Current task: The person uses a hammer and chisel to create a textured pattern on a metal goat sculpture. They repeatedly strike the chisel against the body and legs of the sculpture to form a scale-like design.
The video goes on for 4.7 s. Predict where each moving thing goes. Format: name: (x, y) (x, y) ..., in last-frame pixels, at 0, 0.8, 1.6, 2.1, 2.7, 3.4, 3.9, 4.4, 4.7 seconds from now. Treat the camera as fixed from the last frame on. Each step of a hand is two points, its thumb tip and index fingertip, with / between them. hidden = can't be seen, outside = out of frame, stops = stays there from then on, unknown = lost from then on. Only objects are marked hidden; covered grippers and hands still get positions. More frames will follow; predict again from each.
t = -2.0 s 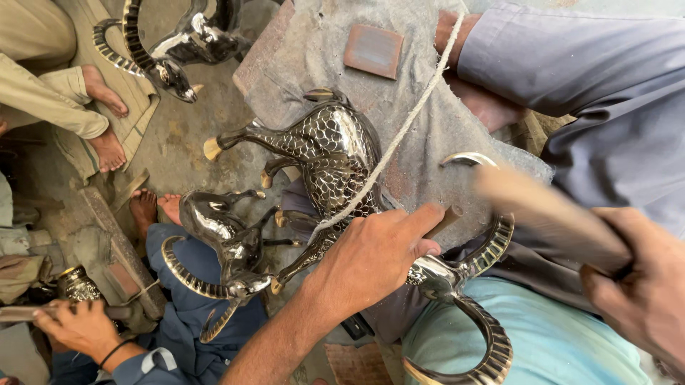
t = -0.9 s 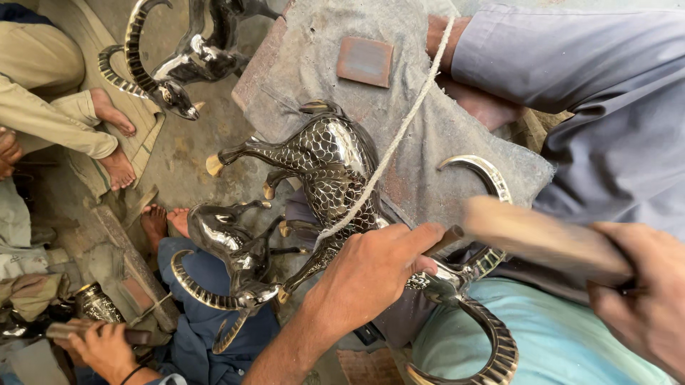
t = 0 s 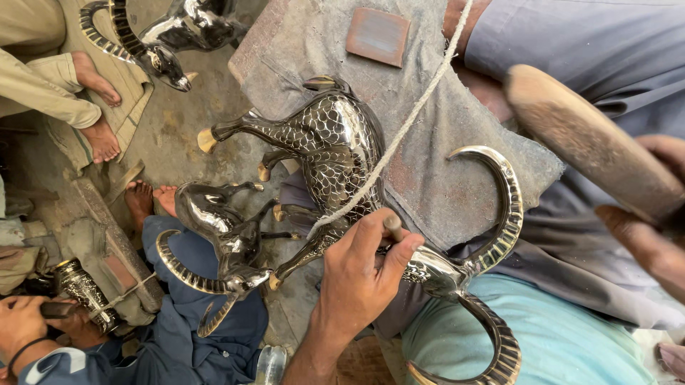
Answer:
wooden mallet stick: (599, 148) (507, 190) (505, 195) (550, 131) (546, 164) (521, 201) (552, 172) (584, 122) (523, 189)
metal chisel: (394, 229) (389, 236) (400, 245) (403, 244) (408, 242) (412, 243) (380, 240) (414, 224) (415, 229)
left hand: (415, 242)/(395, 221) (410, 237)/(394, 223) (423, 256)/(407, 240) (424, 256)/(406, 238) (426, 255)/(410, 237) (424, 253)/(413, 231) (413, 244)/(393, 227) (430, 240)/(415, 212) (430, 240)/(415, 215)
right hand: (599, 205)/(615, 157) (622, 180)/(555, 126) (614, 209)/(551, 134) (614, 199)/(559, 157) (639, 183)/(572, 132) (607, 195)/(568, 156) (636, 168)/(589, 119) (635, 182)/(600, 124) (619, 186)/(583, 122)

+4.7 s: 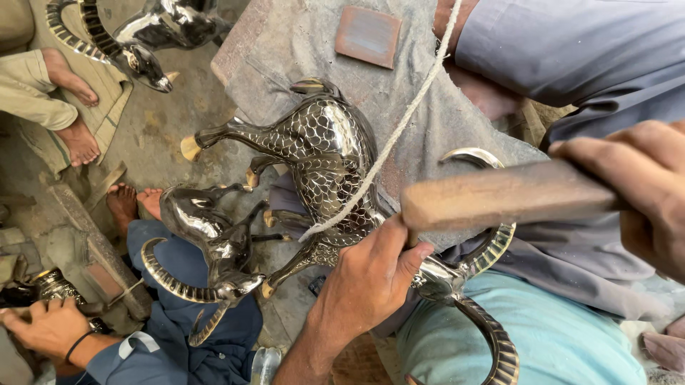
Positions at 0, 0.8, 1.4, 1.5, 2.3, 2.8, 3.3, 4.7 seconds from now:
wooden mallet stick: (519, 195) (535, 179) (546, 160) (548, 170) (565, 153) (473, 161) (515, 157) (455, 159)
metal chisel: (411, 236) (416, 230) (419, 228) (418, 227) (375, 230) (388, 224) (404, 224) (381, 228)
left hand: (427, 248)/(411, 221) (429, 251)/(415, 218) (430, 252)/(417, 215) (428, 251)/(417, 214) (398, 237)/(384, 222) (408, 233)/(385, 225) (415, 245)/(396, 228) (402, 244)/(380, 229)
right hand: (614, 191)/(579, 128) (636, 185)/(573, 139) (631, 186)/(581, 140) (612, 192)/(580, 146) (625, 181)/(603, 144) (573, 139)/(521, 92) (590, 164)/(545, 115) (558, 149)/(503, 95)

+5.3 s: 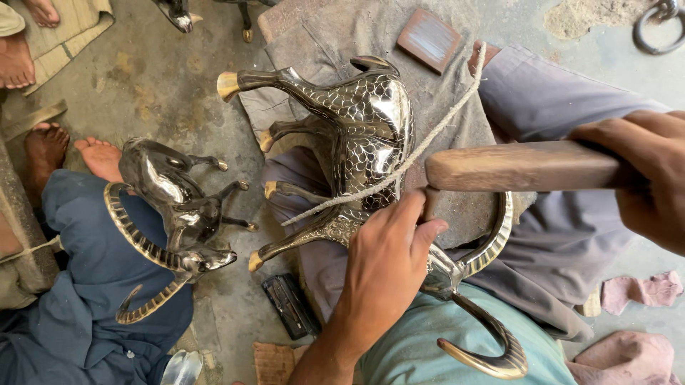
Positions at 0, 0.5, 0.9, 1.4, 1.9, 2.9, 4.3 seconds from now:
wooden mallet stick: (535, 167) (565, 187) (530, 206) (497, 211) (501, 222) (504, 223) (551, 216)
metal chisel: (429, 204) (414, 251) (419, 258) (419, 260) (412, 271) hidden (414, 248)
left hand: (444, 225)/(423, 206) (439, 257)/(422, 227) (443, 260)/(424, 244) (441, 262)/(423, 246) (441, 264)/(427, 245) (442, 264)/(432, 247) (436, 256)/(422, 236)
right hand: (627, 178)/(574, 130) (636, 194)/(619, 133) (627, 198)/(601, 148) (605, 209)/(568, 153) (600, 207)/(564, 161) (607, 218)/(569, 163) (629, 213)/(617, 169)

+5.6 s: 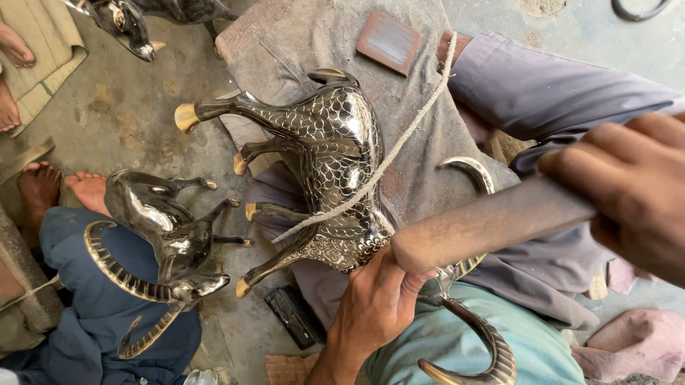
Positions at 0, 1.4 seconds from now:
wooden mallet stick: (498, 221) (560, 182)
left hand: (431, 269)/(419, 246) (335, 295)/(312, 278)
right hand: (580, 197)/(555, 152) (541, 228)/(579, 201)

